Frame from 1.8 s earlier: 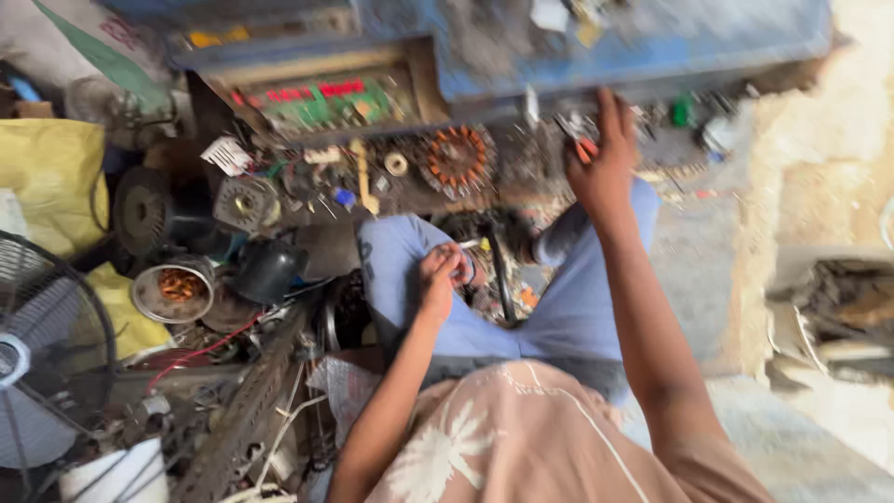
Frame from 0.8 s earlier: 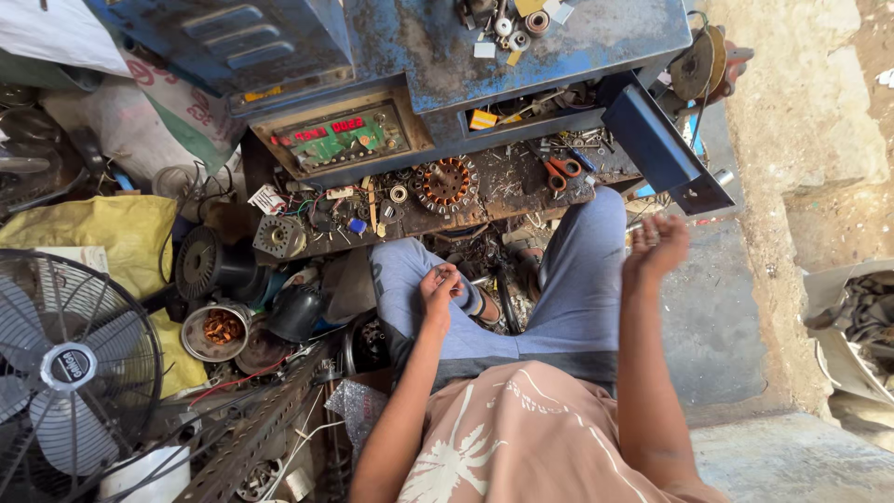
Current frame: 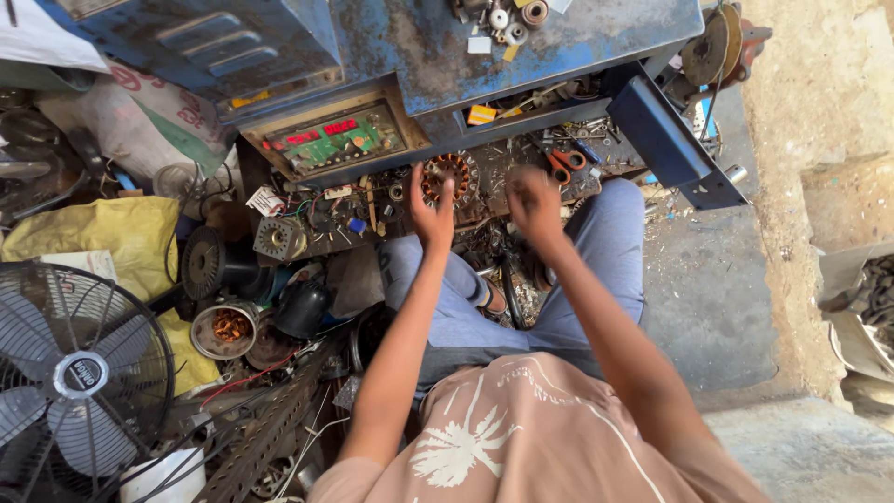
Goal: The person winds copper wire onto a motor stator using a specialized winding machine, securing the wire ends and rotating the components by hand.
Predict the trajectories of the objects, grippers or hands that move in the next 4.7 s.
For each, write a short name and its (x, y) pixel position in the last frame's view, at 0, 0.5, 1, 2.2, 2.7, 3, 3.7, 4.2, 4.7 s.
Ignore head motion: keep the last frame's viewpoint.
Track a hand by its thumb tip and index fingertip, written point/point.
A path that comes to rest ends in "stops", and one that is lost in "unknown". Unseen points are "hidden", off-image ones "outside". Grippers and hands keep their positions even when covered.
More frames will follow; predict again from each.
blue metal cabinet door: (669, 138) (669, 138) (649, 143) hidden hidden hidden hidden hidden hidden
left hand: (449, 180)/(420, 163) (423, 288)/(399, 272) (425, 291)/(417, 278) (463, 103)/(466, 103) outside outside outside outside outside
right hand: (514, 193)/(511, 181) (495, 57)/(505, 46) (645, 153)/(659, 146) (454, 8)/(443, 21) outside outside outside outside outside

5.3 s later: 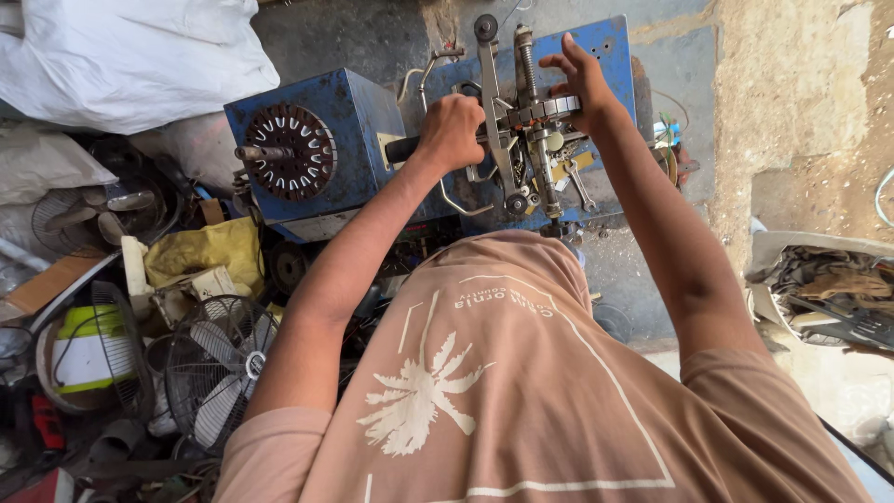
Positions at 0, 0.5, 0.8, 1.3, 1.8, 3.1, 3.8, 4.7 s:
steel stator with copper coils on a shaft: (543, 112) (543, 120) (543, 120) (543, 120) (543, 120) (543, 120) (543, 120) (506, 36)
winding flyer with bent metal arms: (436, 145) (434, 149) (439, 148) (443, 150) (462, 148) (452, 145) (398, 84) (398, 84)
steel open-end wrench: (580, 186) (574, 189) (576, 186) hidden hidden hidden hidden (572, 132)
left hand: (469, 139)/(465, 136) (481, 142)/(469, 135) (481, 145)/(468, 134) (472, 146)/(469, 135) (481, 144)/(489, 129) (472, 152)/(477, 136) (226, 240)/(222, 223) (296, 225)/(281, 228)
right hand: (570, 41)/(544, 65) (586, 203)/(599, 195) (582, 201)/(593, 194) (508, 252)/(505, 245) (462, 208)/(471, 218) (466, 221)/(471, 216) (601, 169)/(604, 165) (513, 11)/(509, 15)

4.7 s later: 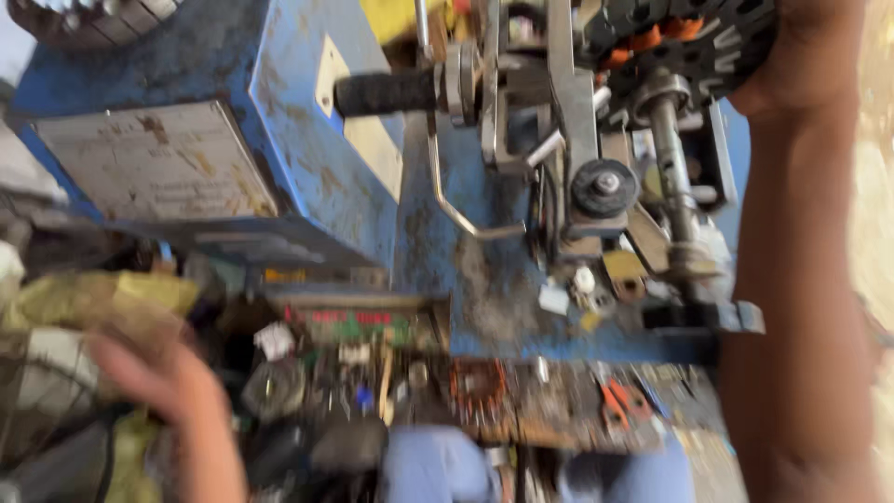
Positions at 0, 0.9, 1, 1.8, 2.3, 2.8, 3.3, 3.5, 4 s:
steel stator with copper coils on a shaft: (670, 42) hidden hidden hidden hidden (795, 17) (838, 89) (847, 111) (871, 100)
left hand: (148, 308)/(115, 306) (416, 342)/(407, 337) (417, 340)/(407, 336) (353, 344)/(351, 350) outside outside/(85, 79) (63, 170)/(124, 167) (80, 183)/(139, 182) (80, 202)/(147, 197)
right hand: (692, 5)/(674, 21) (547, 143)/(544, 150) (546, 144)/(544, 151) (596, 118)/(591, 122) unknown

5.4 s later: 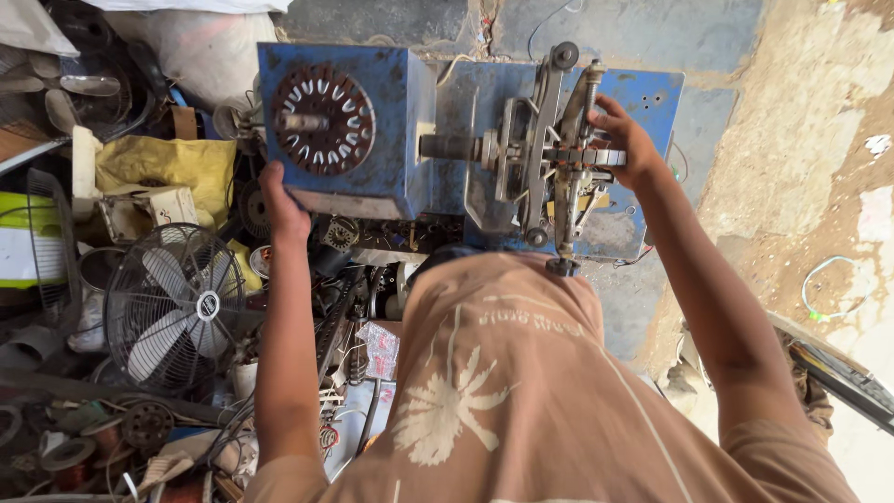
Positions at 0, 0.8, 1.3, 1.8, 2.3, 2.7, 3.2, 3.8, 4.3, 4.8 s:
left hand: (273, 168)/(284, 151) (271, 165)/(284, 144) (266, 172)/(276, 150) (268, 159)/(277, 143) stops
right hand: (593, 114)/(590, 96) (585, 100)/(581, 84) (589, 111)/(586, 90) (594, 103)/(592, 88) (591, 105)/(590, 90) (591, 103)/(588, 88) (590, 103)/(588, 88) (592, 101)/(587, 86) (598, 96)/(584, 81) (591, 106)/(588, 88)

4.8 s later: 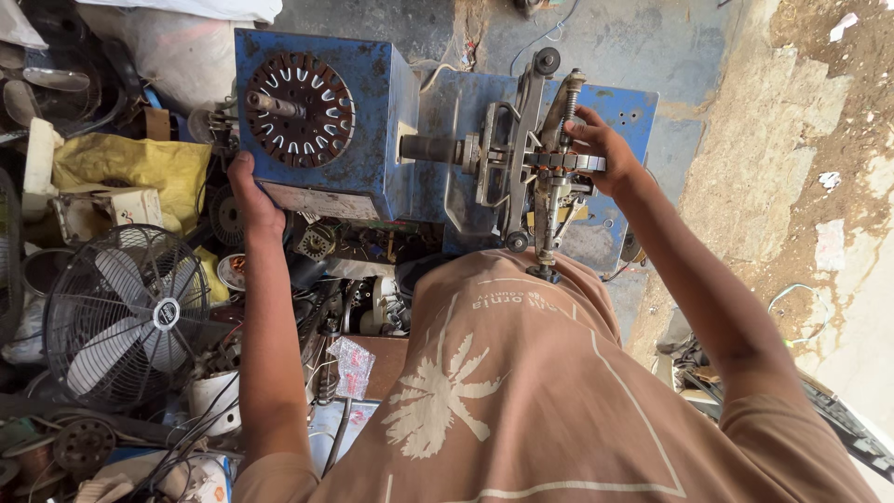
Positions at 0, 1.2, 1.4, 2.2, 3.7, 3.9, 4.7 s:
right hand: (569, 124)/(567, 109) (566, 117)/(563, 101) (587, 107)/(607, 79) (583, 113)/(568, 103) (572, 113)/(571, 107) stops

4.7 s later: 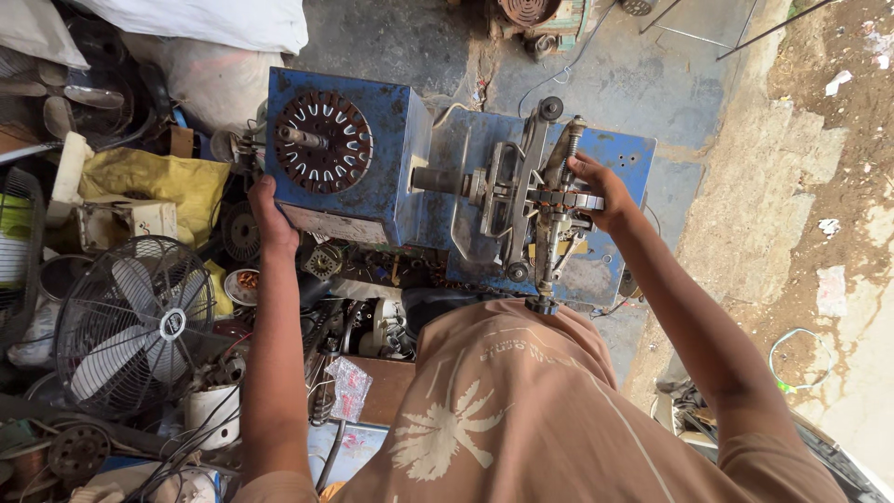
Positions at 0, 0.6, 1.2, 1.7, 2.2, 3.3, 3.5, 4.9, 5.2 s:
steel stator with copper coils on a shaft: (567, 200) (565, 200) (567, 201) (568, 199) (569, 197) (576, 218) (579, 224) (584, 201) (590, 205)
left hand: (264, 182)/(274, 167) (267, 184)/(280, 167) (268, 185)/(271, 173) (276, 182)/(285, 163) (303, 220)/(286, 211) (626, 186)/(635, 170) (614, 168)/(628, 150) (588, 175)/(574, 163) (574, 182)/(583, 170)
right hand: (574, 161)/(571, 154) (570, 160)/(568, 153) (573, 162)/(572, 155) (574, 161)/(569, 158) (536, 210)/(595, 181) (564, 208)/(601, 201) (566, 215)/(592, 206) (618, 191)/(597, 187) (608, 183)/(594, 194)

